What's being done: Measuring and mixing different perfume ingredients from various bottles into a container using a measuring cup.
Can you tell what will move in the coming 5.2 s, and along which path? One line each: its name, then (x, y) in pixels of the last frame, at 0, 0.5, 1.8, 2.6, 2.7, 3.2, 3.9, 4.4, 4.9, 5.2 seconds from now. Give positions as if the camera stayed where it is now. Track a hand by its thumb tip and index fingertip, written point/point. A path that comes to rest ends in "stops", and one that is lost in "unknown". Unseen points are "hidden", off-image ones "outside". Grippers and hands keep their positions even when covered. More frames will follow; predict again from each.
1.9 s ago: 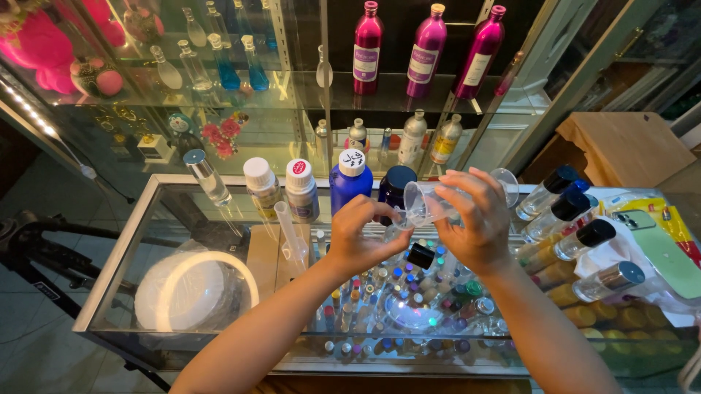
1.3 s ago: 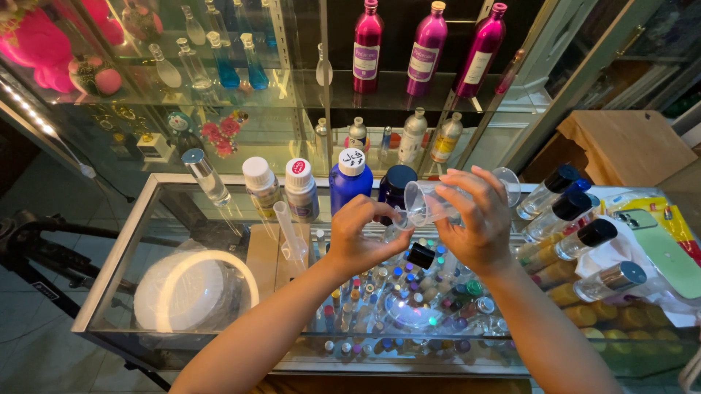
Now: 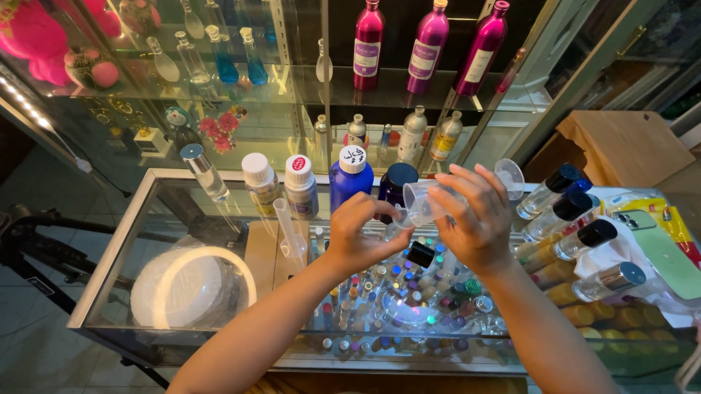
clear plastic measuring cup: (453, 194) (456, 192) (459, 200) (486, 203) (495, 202) (178, 296) (206, 248) stops
small clear funnel: (401, 218) (401, 218) (401, 218) (398, 216) (399, 217) (396, 215) (388, 218) (388, 211) (397, 224) (493, 170)
small clear glass perfume bottle: (392, 232) (392, 232) (392, 232) (390, 231) (391, 231) (390, 249) (385, 252) (388, 250) (391, 247) (390, 243)
left hand: (408, 223)/(395, 220) (409, 222)/(395, 219) (409, 223)/(397, 216) (407, 222)/(392, 216) (407, 222)/(391, 217) (406, 225)/(391, 211) (400, 221)/(379, 215) (383, 220)/(382, 214) (413, 228)/(396, 225) (416, 244)/(384, 213)
right hand: (428, 195)/(429, 188) (432, 195)/(421, 190) (442, 202)/(427, 200) (456, 194)/(484, 197) (466, 190)/(508, 198) (188, 324)/(163, 248) (205, 272)/(207, 218) (317, 322)/(337, 259) (415, 224)/(402, 217) (501, 184)/(507, 177)

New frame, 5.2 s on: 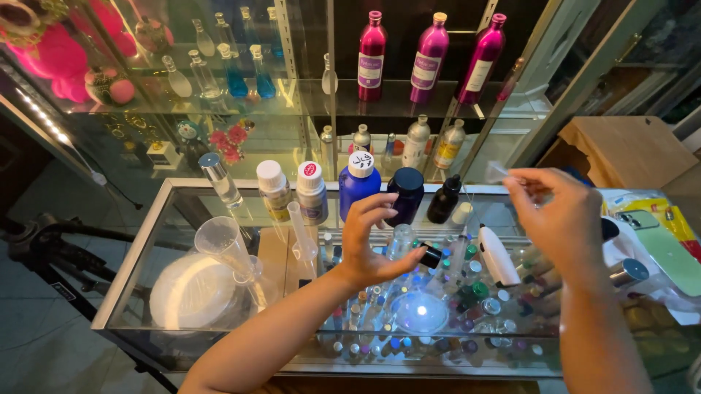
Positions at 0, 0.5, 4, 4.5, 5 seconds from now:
black perfume cap: (430, 257) (430, 257) (426, 257) (432, 256) (455, 223)
left hand: (425, 242)/(394, 213) (418, 252)/(402, 219) (327, 381)/(334, 366) (422, 252)/(396, 209) (418, 244)/(409, 228)
right hand: (505, 185)/(510, 178) (507, 207)/(502, 212) (421, 271)/(425, 246) (422, 269)/(436, 249) (446, 237)/(447, 212)

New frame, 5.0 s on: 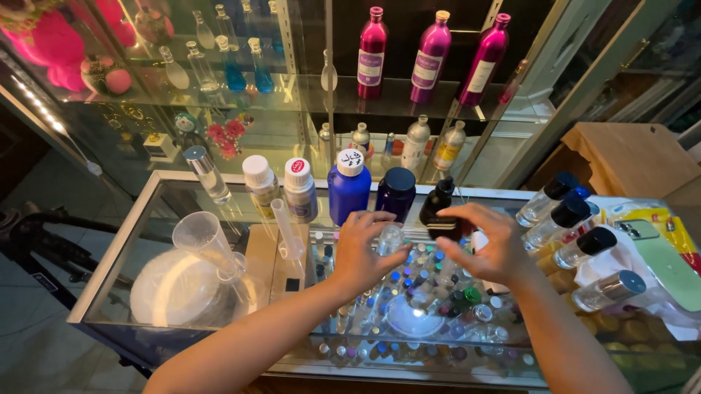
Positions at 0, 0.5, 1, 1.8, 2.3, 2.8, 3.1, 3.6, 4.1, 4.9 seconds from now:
black perfume cap: (446, 228) (469, 212) (419, 216) (396, 227) stops
left hand: (407, 247)/(399, 231) (407, 253)/(397, 237) (411, 254)/(397, 242) (406, 256)/(389, 247) stops
right hand: (435, 241)/(437, 215) (473, 216)/(466, 210) (412, 229)/(411, 209) (391, 246)/(400, 218) (399, 241)/(411, 218) (406, 231)/(404, 200) (397, 247)/(410, 219) (397, 250)/(411, 221) (395, 252)/(397, 214) (396, 245)/(396, 225)

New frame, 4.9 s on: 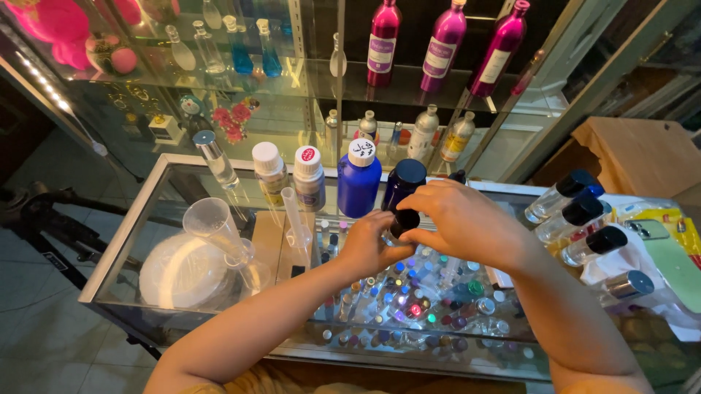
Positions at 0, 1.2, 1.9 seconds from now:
small clear glass perfume bottle: (395, 236) (159, 210) (204, 192)
black perfume cap: (406, 219) (134, 185) (188, 170)
left hand: (414, 245)/(395, 241) (174, 191)/(160, 201) (223, 182)/(209, 194)
right hand: (406, 237)/(406, 216) (448, 260)/(423, 187) (434, 260)/(413, 191)

